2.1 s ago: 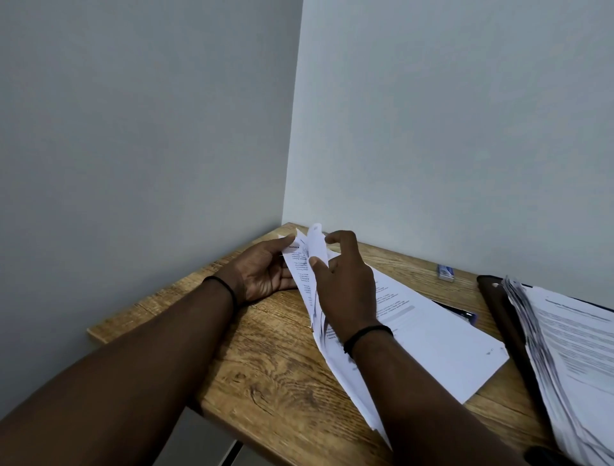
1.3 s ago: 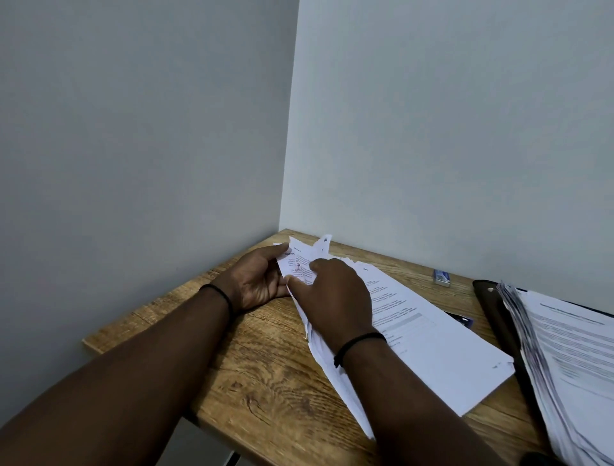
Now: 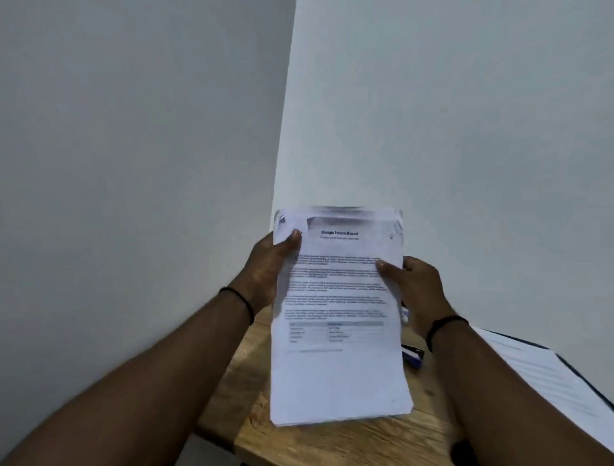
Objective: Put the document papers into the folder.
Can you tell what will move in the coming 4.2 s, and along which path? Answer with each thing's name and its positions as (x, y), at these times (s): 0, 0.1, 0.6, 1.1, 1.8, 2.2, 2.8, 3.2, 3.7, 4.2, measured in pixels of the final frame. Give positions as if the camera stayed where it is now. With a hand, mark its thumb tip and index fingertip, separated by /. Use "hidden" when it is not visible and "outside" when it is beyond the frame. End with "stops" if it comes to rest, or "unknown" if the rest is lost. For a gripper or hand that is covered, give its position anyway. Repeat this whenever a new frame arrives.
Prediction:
health report paper set: (339, 315) (350, 281) (354, 298) (354, 306) (356, 311) (353, 314) (357, 311) (336, 380) (327, 407) (326, 412)
blue and silver stapler: (413, 356) (413, 356) (413, 356) (413, 356) (413, 356) (413, 356) (413, 356) (413, 356) (413, 356) (389, 325)
left hand: (303, 234)/(306, 233) (311, 202)/(314, 205) (328, 241)/(329, 243) (314, 196)/(319, 216) (301, 193)/(308, 217) (297, 190)/(297, 224) (295, 164)/(302, 194) (319, 259)/(306, 266) (345, 346)/(329, 351) (347, 348)/(340, 354)
right hand: (376, 262)/(380, 271) (392, 240)/(393, 241) (393, 283)/(393, 274) (416, 255)/(454, 233) (332, 189)/(337, 199) (352, 204)/(354, 209) (440, 193)/(438, 199) (394, 295)/(392, 300) (367, 333)/(367, 342) (388, 324)/(391, 333)

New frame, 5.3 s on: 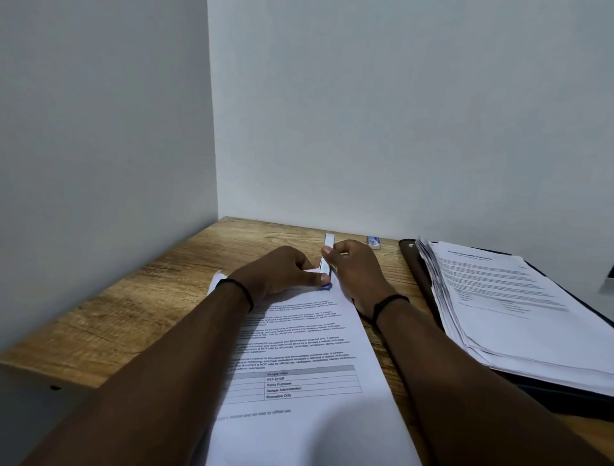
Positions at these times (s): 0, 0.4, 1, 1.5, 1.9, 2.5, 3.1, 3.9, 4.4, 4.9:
health report paper set: (297, 351) (295, 348) (293, 348) (293, 342) (291, 340) (297, 329) (401, 288) (500, 306) (516, 300) (427, 143)
thick stack of printed documents: (508, 306) (508, 306) (508, 306) (508, 306) (508, 306) (508, 306) (508, 306) (508, 306) (542, 308) (454, 126)
blue and silver stapler: (327, 258) (323, 257) (330, 253) hidden hidden hidden hidden (364, 284) stops
left hand: (331, 278)/(303, 282) (332, 283)/(310, 290) (331, 277)/(299, 287) (316, 275)/(307, 283) (308, 271)/(283, 279) (256, 252)/(245, 267) (343, 175)/(330, 194) (445, 267)/(426, 268) (464, 238)/(463, 245) (346, 71)/(353, 87)
right hand: (324, 244)/(327, 258) (321, 242)/(324, 253) (326, 240)/(326, 247) (348, 254)/(353, 266) (327, 262)/(332, 270) (345, 250)/(354, 269) (453, 241)/(461, 257) (547, 287)/(570, 289) (552, 266)/(552, 276) (486, 108)/(482, 103)

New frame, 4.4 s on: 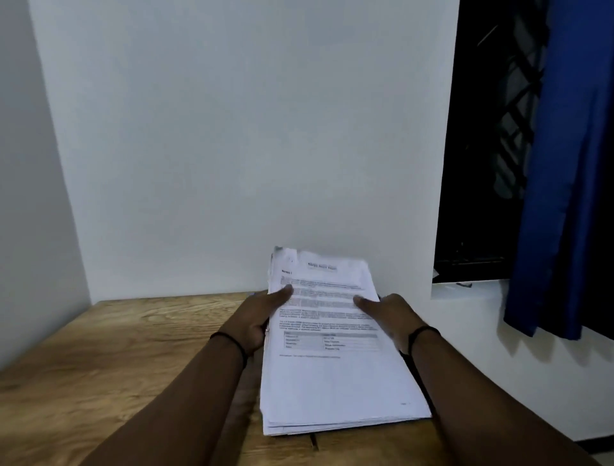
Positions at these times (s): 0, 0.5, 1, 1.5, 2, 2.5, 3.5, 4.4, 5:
health report paper set: (331, 334) (208, 249) (132, 285) (123, 308) (108, 348) (121, 346) (103, 345) stops
thick stack of printed documents: (331, 341) (228, 245) (161, 278) (148, 301) (120, 349) (127, 350) (103, 349) stops
blue and silver stapler: (224, 348) (224, 348) (224, 348) (224, 348) (224, 348) (224, 348) (233, 337) (215, 317) (214, 317)
left hand: (292, 292)/(298, 296) (133, 203)/(155, 205) (19, 220)/(68, 230) (63, 324)/(79, 327) (52, 345)/(33, 363) (64, 331)/(41, 333) (235, 342)/(226, 336) (218, 310)/(205, 318) (214, 325)/(203, 328)
right hand: (355, 300)/(359, 307) (233, 223)/(246, 212) (155, 259)/(173, 244) (138, 326)/(154, 308) (135, 339)/(154, 336) (153, 330)/(166, 321) (248, 333)/(257, 313) (244, 310)/(244, 310) (240, 316)/(230, 307)

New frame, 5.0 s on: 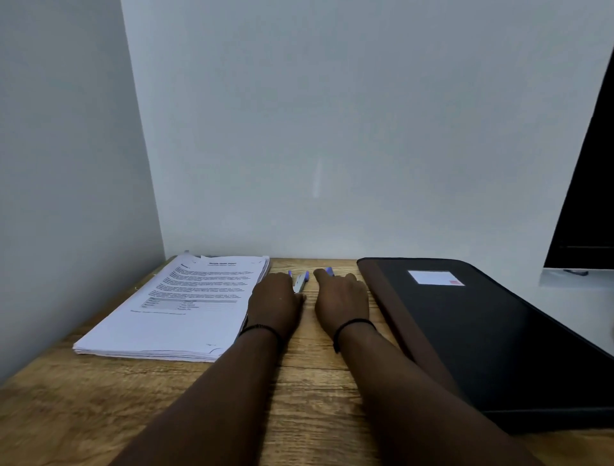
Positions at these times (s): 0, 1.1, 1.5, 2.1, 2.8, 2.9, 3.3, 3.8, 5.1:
health report paper set: (187, 302) (187, 302) (187, 302) (187, 302) (187, 302) (187, 302) (187, 302) (187, 302) (181, 280)
thick stack of printed documents: (187, 306) (187, 306) (187, 306) (187, 306) (187, 306) (187, 306) (187, 306) (187, 306) (184, 280)
blue and silver stapler: (300, 282) (299, 263) stops
small blue staple box: (329, 272) (312, 264) stops
black zip folder with plastic sleeves: (475, 329) (475, 329) (475, 329) (475, 329) (454, 322) (455, 322) (488, 316) (485, 356) (377, 341)
left hand: (299, 291)/(287, 293) (299, 261)/(288, 273) (300, 266)/(289, 269) (324, 307)/(316, 298) (454, 335)/(428, 341) (455, 331)/(426, 337) (464, 293)/(427, 336) (321, 139)/(335, 200) (133, 260)/(127, 263)
right hand: (330, 284)/(317, 273) (316, 277)/(311, 271) (318, 272)/(314, 262) (335, 333)/(339, 327) (579, 356)/(597, 363) (579, 349)/(601, 357) outside (395, 206)/(382, 218) (221, 307)/(224, 315)

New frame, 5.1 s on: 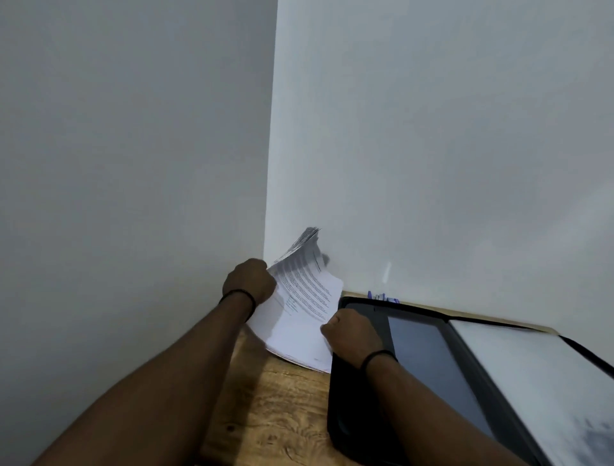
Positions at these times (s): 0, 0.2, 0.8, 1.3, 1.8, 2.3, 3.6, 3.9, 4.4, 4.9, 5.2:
health report paper set: (299, 303) (307, 262) (413, 288) (410, 348) (352, 397) (341, 407) (515, 304) (521, 280) (517, 281) (538, 271) (538, 267)
thick stack of printed documents: (299, 303) (307, 262) (414, 292) (411, 352) (351, 402) (340, 412) (316, 380) stops
black zip folder with plastic sleeves: (475, 389) (487, 399) (533, 412) (533, 412) outside (411, 443) stops
left hand: (267, 281)/(264, 283) (276, 235)/(266, 242) (376, 275)/(362, 295) (358, 312)/(340, 328) (298, 345)/(277, 351) (292, 342)/(292, 348) (476, 309)/(464, 303) (464, 274)/(445, 277) (512, 386)/(510, 377) (508, 370)/(510, 371) (511, 361)/(511, 363)
right hand: (332, 331)/(337, 338) (344, 293)/(348, 301) (450, 285)/(456, 297) (451, 350)/(477, 366) (420, 408)/(438, 415) (415, 381)/(419, 376) (559, 357)/(555, 336) (548, 341)/(547, 325) (526, 332)/(525, 321) (537, 324)/(538, 316) (539, 315)/(546, 309)

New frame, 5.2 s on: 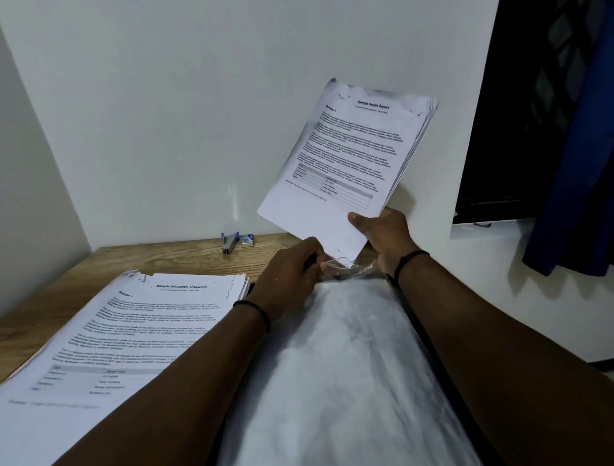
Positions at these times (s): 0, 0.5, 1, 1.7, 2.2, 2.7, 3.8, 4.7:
health report paper set: (347, 171) (326, 188) (336, 197) (325, 225) (326, 237) (324, 256) (321, 295) (329, 335)
left hand: (322, 266)/(318, 268) (325, 259)/(318, 265) (317, 262)/(326, 261) (325, 262)/(324, 249) (298, 266)/(259, 290) (335, 285)/(312, 286) (329, 285)/(319, 282) (333, 286)/(321, 284)
right hand: (348, 217)/(353, 209) (338, 224)/(342, 216) (346, 233)/(350, 223) (346, 252)/(343, 243) (352, 265)/(348, 255) (343, 271)/(339, 259) (356, 270)/(371, 273) (355, 265)/(365, 270)

